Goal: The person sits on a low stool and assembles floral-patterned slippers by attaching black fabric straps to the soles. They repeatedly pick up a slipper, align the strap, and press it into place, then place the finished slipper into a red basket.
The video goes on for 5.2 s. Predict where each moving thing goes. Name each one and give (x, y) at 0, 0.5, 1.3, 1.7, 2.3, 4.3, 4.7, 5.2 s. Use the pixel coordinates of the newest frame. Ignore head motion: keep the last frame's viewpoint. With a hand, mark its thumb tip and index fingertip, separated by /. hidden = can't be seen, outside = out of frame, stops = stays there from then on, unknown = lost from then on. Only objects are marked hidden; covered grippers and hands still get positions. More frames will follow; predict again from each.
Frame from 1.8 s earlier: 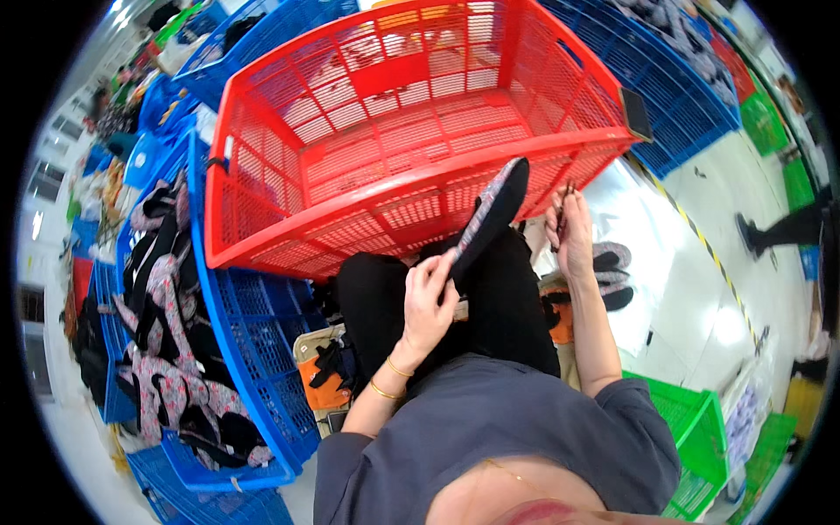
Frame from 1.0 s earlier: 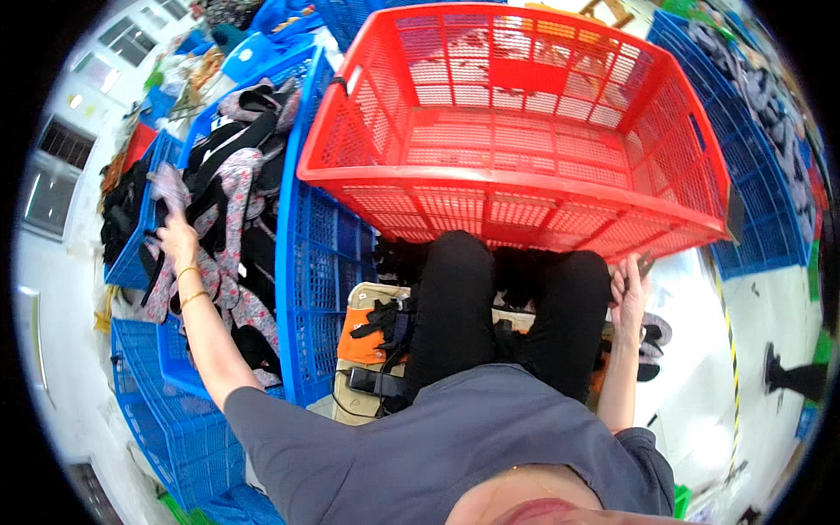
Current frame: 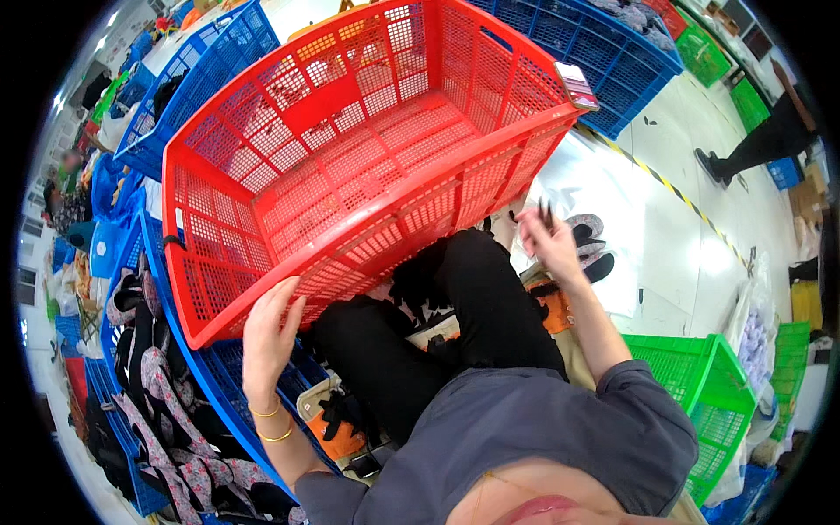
black thread snips: (545, 218) (588, 121) (659, 305) (621, 345) (581, 362) hidden (627, 242) (667, 220)
smartphone: (576, 85) (576, 86) (649, 323) (623, 359) (587, 364) hidden hidden hidden
floral slipper with black strap: (588, 251) (588, 251) (588, 251) (588, 251) (588, 251) (588, 251) (597, 254) (624, 238)
left hand: (301, 304)/(294, 282) (402, 284)/(405, 268) (574, 355)/(580, 350) (555, 367)/(556, 366) (560, 365)/(565, 362) (522, 298)/(534, 286) (507, 301)/(522, 292) (495, 275)/(502, 266)
right hand: (529, 215)/(522, 218) (595, 100)/(589, 111) (655, 310)/(656, 308) (615, 352)/(619, 354) (580, 368)/(574, 369) (542, 271)/(544, 276) (615, 240)/(616, 244) (644, 216)/(644, 210)

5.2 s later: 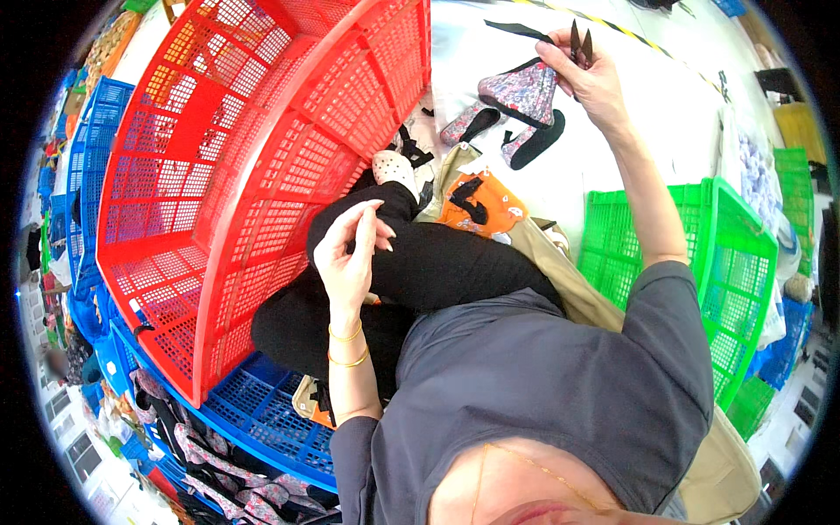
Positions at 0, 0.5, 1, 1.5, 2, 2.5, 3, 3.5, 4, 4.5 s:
black thread snips: (580, 47) (381, 125) (264, 222) (289, 275) (302, 266) (300, 260) (301, 265) (301, 267) (300, 272) (301, 273)
floral slipper with black strap: (521, 92) (377, 177) (293, 273) (316, 313) (318, 308) (317, 306) (318, 310) (319, 307) (318, 312) (319, 314)
left hand: (368, 216)/(374, 200) (361, 169)/(346, 133) (279, 258)/(270, 250) (294, 308)/(293, 303) (295, 297)/(297, 297) (291, 287)/(294, 278) (292, 290)/(293, 279) (291, 290)/(289, 275) (291, 296)/(287, 280) (292, 299)/(289, 283)
right hand: (539, 52)/(540, 46) (358, 143)/(348, 125) (248, 254)/(242, 230) (283, 296)/(284, 288) (293, 288)/(296, 283) (287, 283)/(294, 284) (288, 286)/(295, 286) (288, 287)/(295, 286) (289, 290)/(293, 288) (291, 293)/(293, 290)

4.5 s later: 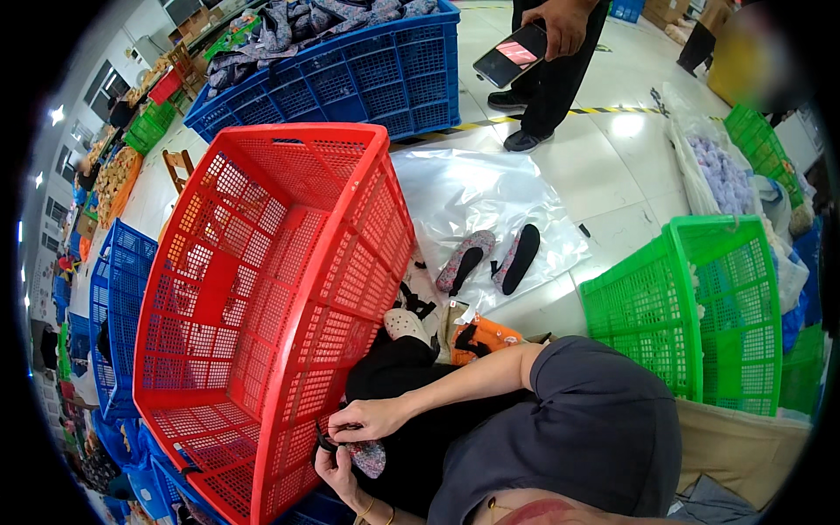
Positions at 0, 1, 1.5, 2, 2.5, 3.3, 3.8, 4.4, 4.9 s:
left hand: (340, 446)/(335, 435) (339, 444)/(338, 437) (344, 441)/(343, 441) (341, 439)/(341, 439) (337, 437)/(338, 439) (336, 438)/(338, 452) (335, 439)/(337, 445) stops

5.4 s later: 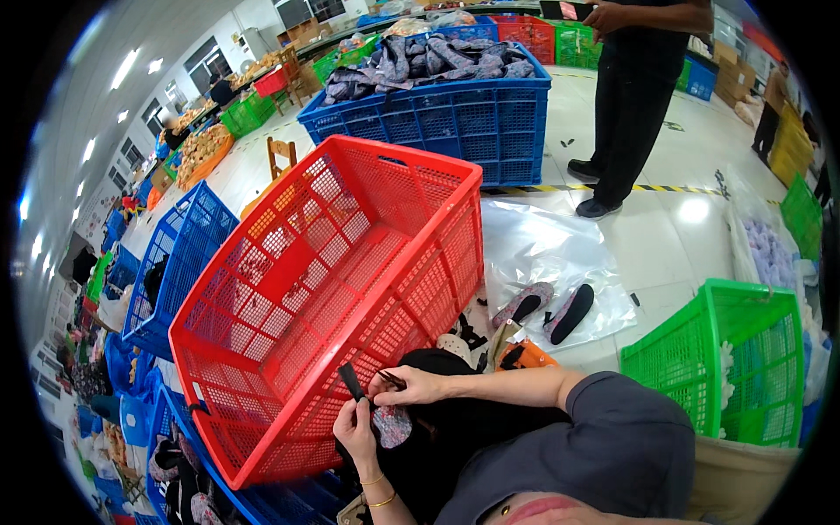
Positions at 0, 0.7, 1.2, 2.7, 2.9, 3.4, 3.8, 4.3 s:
black thread snips: (392, 381) (371, 375) (374, 372) hidden (469, 491) (433, 350) (566, 315) (583, 407)
left hand: (363, 402)/(365, 399) (382, 406)/(373, 400) (394, 407)/(392, 405) (395, 417)/(396, 410) (398, 418)/(397, 410) (394, 420)/(393, 411) (397, 419)/(393, 411) (392, 421)/(385, 412)
right hand: (379, 404)/(375, 397) (361, 395)/(365, 385) (381, 405)/(361, 393) (432, 506)/(439, 488) outside/(437, 511) (432, 389)/(428, 384) (561, 332)/(560, 331) (580, 408)/(578, 402)

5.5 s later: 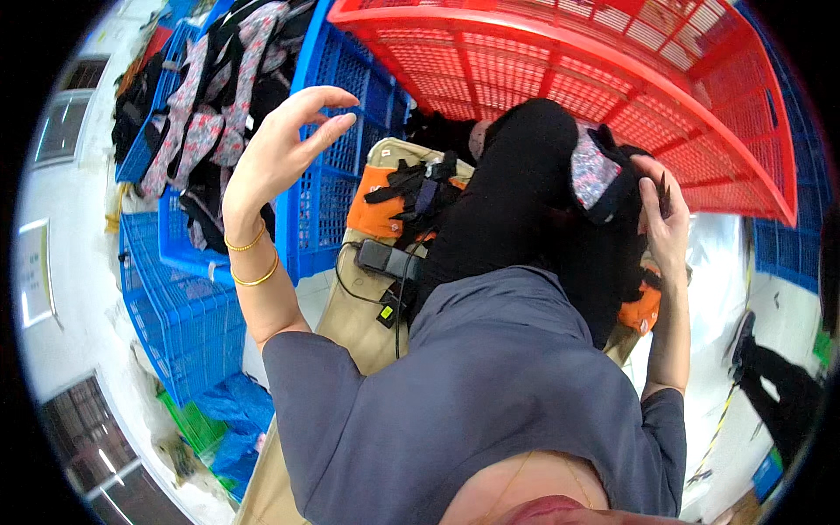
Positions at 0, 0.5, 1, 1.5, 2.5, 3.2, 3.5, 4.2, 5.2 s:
black thread snips: (664, 194) (637, 198) hidden hidden hidden hidden hidden hidden hidden
floral slipper with black strap: (598, 173) (592, 172) (698, 200) (719, 239) (681, 227) (674, 235) (670, 234) (673, 236) (554, 44)
pair of floral slippers: hidden hidden hidden hidden (655, 293) (648, 309) (647, 318) (656, 311) (668, 145)
left hand: (351, 122)/(354, 102) (356, 130)/(359, 113) (414, 108)/(420, 94) (629, 135)/(640, 125) (643, 259)/(658, 247) (646, 270)/(655, 254) (642, 271)/(651, 256) (647, 267)/(647, 253) (573, 146)/(564, 138)
right hand: (643, 188)/(640, 168) (612, 209)/(617, 185) (757, 212)/(745, 206) (745, 258)/(745, 253) (661, 305)/(655, 309) (641, 300)/(640, 305) (640, 315)/(640, 323) (655, 305)/(651, 304) (701, 184)/(685, 168)

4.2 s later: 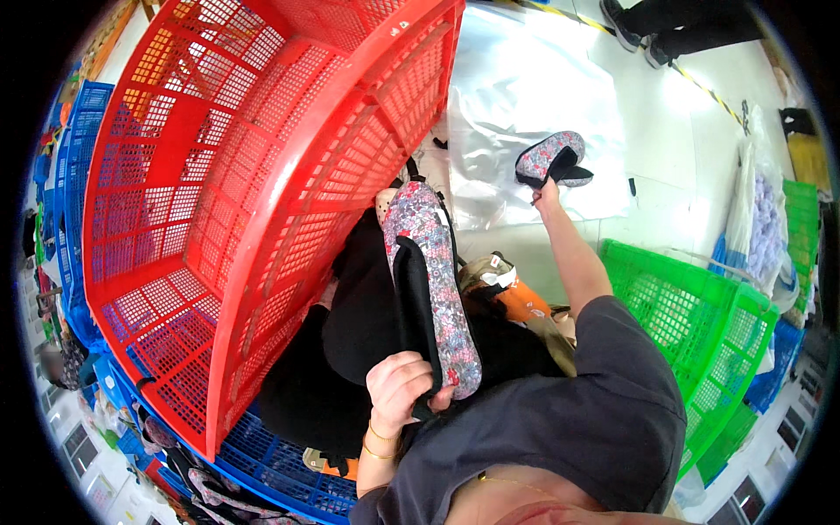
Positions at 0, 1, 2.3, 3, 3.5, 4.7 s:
black thread snips: hidden hidden hidden hidden (342, 389) (255, 490)
floral slipper with black strap: (430, 291) (230, 434) (245, 440) (238, 446) (241, 430) (285, 449)
pair of floral slippers: (553, 160) (293, 286) (274, 376) (282, 367) (283, 380) (244, 455)
left hand: (445, 380)/(428, 383) (314, 440)/(308, 451) (284, 464)/(266, 460) (256, 445)/(252, 436) (262, 432)/(254, 414) (308, 482)/(306, 442)
right hand: (544, 170)/(541, 175) (347, 305)/(333, 279) (334, 396)/(303, 361) (346, 386)/(312, 343) (347, 398)/(310, 354) (229, 484)/(231, 470)

